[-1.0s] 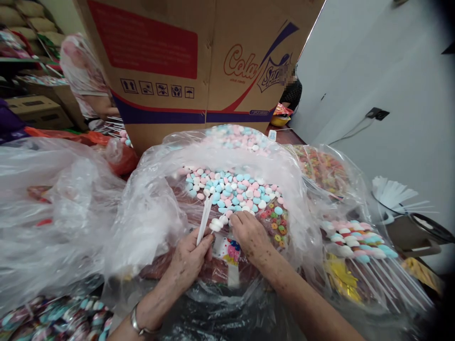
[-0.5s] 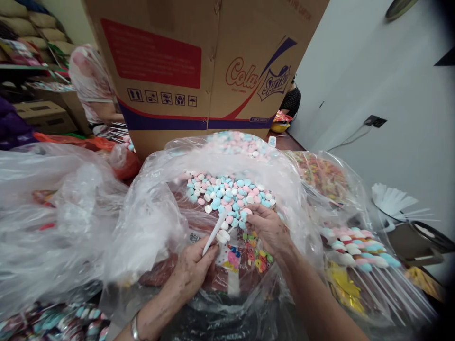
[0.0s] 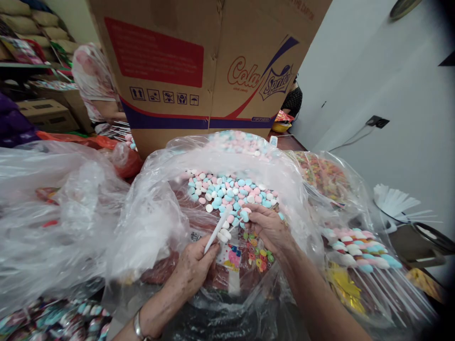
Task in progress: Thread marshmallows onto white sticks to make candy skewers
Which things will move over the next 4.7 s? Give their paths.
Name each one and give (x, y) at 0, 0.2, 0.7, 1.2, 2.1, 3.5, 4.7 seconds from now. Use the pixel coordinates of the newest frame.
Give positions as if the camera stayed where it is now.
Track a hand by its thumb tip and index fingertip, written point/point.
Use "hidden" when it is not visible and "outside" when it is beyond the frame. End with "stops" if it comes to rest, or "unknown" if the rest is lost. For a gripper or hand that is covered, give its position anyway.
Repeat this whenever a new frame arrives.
blue marshmallow: (245, 215) (245, 215) (242, 217) (235, 218) (228, 231) hidden hidden
right hand: (247, 214)/(244, 209) (248, 213)/(244, 207) (244, 217)/(239, 208) (241, 223)/(232, 210) (230, 236)/(223, 225) (240, 233)/(232, 232) (269, 231)/(262, 233)

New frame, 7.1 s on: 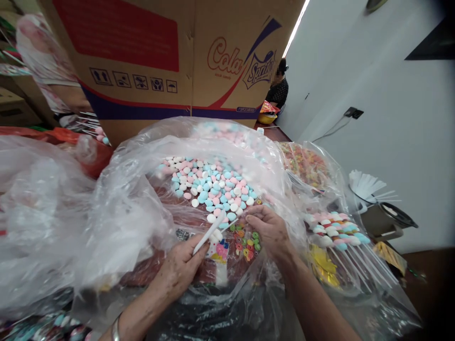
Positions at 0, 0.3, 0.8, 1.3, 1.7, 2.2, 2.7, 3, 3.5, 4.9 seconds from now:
bunch of white sticks: (209, 233) (209, 231) (191, 222) (194, 222) (202, 229) (204, 230) (201, 229) (199, 226) (199, 224) (205, 232)
white stick with marshmallows: (218, 235) (216, 234) (204, 226) (206, 227) (211, 231) (213, 231) (209, 230) (210, 228) (210, 227) (215, 232)
blue marshmallow: hidden hidden hidden hidden (234, 212) (230, 213) (211, 225) (215, 223) (215, 223) (221, 227)
left hand: (207, 244)/(210, 252) (206, 243)/(207, 258) (199, 238)/(201, 248) (200, 237)/(200, 248) (203, 240)/(203, 255) (204, 241)/(207, 253) (204, 240)/(204, 252) (204, 239)/(200, 258) (203, 240)/(200, 256) (205, 243)/(206, 254)
right hand: (244, 217)/(246, 217) (237, 218)/(236, 212) (237, 211)/(233, 202) (225, 228)/(221, 230) (237, 211)/(240, 210) (232, 216)/(231, 207) (215, 233)/(205, 218) (252, 207)/(244, 206) (259, 213)/(252, 210) (244, 214)/(241, 209)

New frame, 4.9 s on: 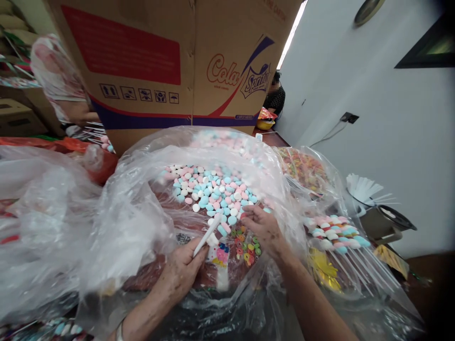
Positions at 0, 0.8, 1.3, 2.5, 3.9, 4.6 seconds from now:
bunch of white sticks: (207, 236) (208, 233) (203, 233) (197, 230) stops
red candy ring: (243, 217) (228, 222) (221, 223) (224, 220) stops
right hand: (244, 218)/(242, 213) (233, 225)/(227, 222) (231, 230)/(221, 225) (258, 229)/(251, 228) (252, 227)/(249, 226) (245, 232)/(244, 235)

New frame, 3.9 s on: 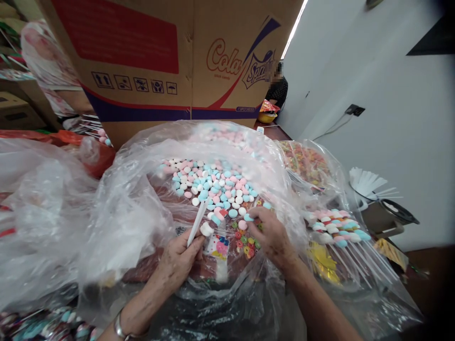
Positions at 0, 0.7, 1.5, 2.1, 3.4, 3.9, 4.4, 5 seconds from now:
bunch of white sticks: (197, 224) (197, 224) (206, 230) (206, 229) hidden hidden (193, 222) (188, 218)
white stick with marshmallows: (212, 224) (212, 224) (220, 228) (221, 226) hidden (350, 219) (335, 229) hidden
red candy ring: (223, 213) (223, 213) (231, 220) (229, 219) hidden hidden hidden hidden
pink and blue marshmallow: (248, 218) (243, 224) (242, 213) (236, 213) hidden hidden hidden hidden
left hand: (204, 237)/(201, 252) (204, 237)/(203, 250) (207, 242)/(210, 249) (205, 240)/(207, 253) unknown
right hand: (252, 221)/(249, 220) (245, 225)/(243, 229) (244, 211)/(245, 207) (235, 214)/(236, 207) unknown

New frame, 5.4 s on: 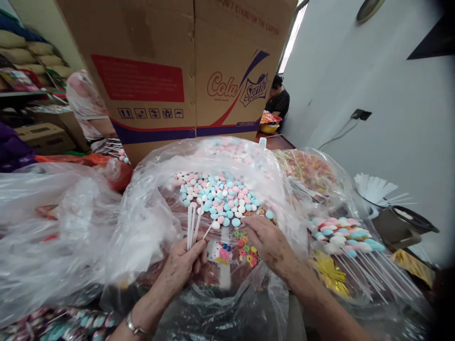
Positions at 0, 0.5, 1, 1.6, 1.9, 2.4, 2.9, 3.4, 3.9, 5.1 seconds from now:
bunch of white sticks: (193, 226) (193, 229) (189, 228) (195, 230) (196, 229) (197, 231) (206, 232) (208, 233) (208, 233) (205, 229)
white stick with marshmallows: (208, 231) (207, 234) (207, 229) (211, 231) (211, 232) (212, 232) (221, 230) (222, 229) (220, 230) (215, 230)
blue marshmallow: hidden hidden hidden hidden (238, 222) (239, 219) (239, 216) (237, 214) (234, 214) (221, 220)
left hand: (206, 240)/(207, 242) (206, 242)/(207, 242) (202, 239)/(204, 242) (206, 243)/(207, 247) (205, 242)/(207, 246) (208, 243)/(210, 248) (210, 244)/(212, 251) (210, 244)/(212, 257) (209, 244)/(212, 255) (208, 243)/(205, 260)
right hand: (248, 227)/(238, 225) (239, 226)/(236, 226) (233, 215)/(227, 218) (243, 222)/(240, 222) (241, 220)/(241, 224) (242, 224)/(237, 225) (239, 216)/(243, 214) (237, 213)/(238, 211) (234, 214)/(232, 210) (225, 224)/(216, 213)

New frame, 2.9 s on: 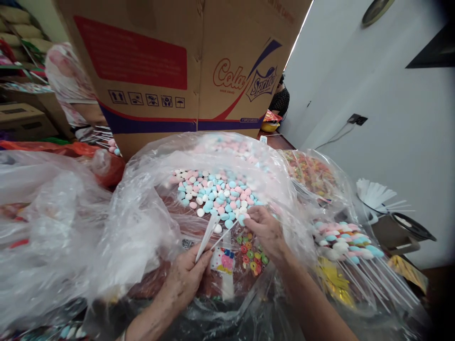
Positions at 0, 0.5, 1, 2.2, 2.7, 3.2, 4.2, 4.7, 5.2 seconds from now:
bunch of white sticks: (207, 237) (210, 238) (210, 238) (206, 233) (206, 235) (206, 234) (216, 241) (210, 238) (207, 236)
white stick with marshmallows: (224, 235) (225, 234) (223, 234) (218, 235) (214, 237) (215, 239) (221, 242) (218, 241) (216, 239)
blue marshmallow: (243, 219) (242, 218) (239, 218) (224, 224) (213, 240) (213, 241) (219, 244) (217, 243) (214, 241)
red candy ring: hidden hidden hidden hidden hidden (263, 218) (238, 221) hidden hidden
left hand: (212, 251)/(214, 258) (212, 251)/(214, 265) (212, 250)/(214, 263) (210, 249)/(206, 268) (210, 249)/(206, 266) (210, 249)/(206, 267) (212, 251)/(220, 246) (212, 249)/(212, 265) (210, 249)/(207, 269)
right hand: (243, 219)/(246, 217) (243, 217)/(243, 214) (240, 218)/(236, 212) (229, 229)/(218, 216) (253, 217)/(250, 219) (263, 220)/(260, 221) (239, 223)/(238, 220) (240, 228)/(232, 220) (246, 219)/(241, 217)

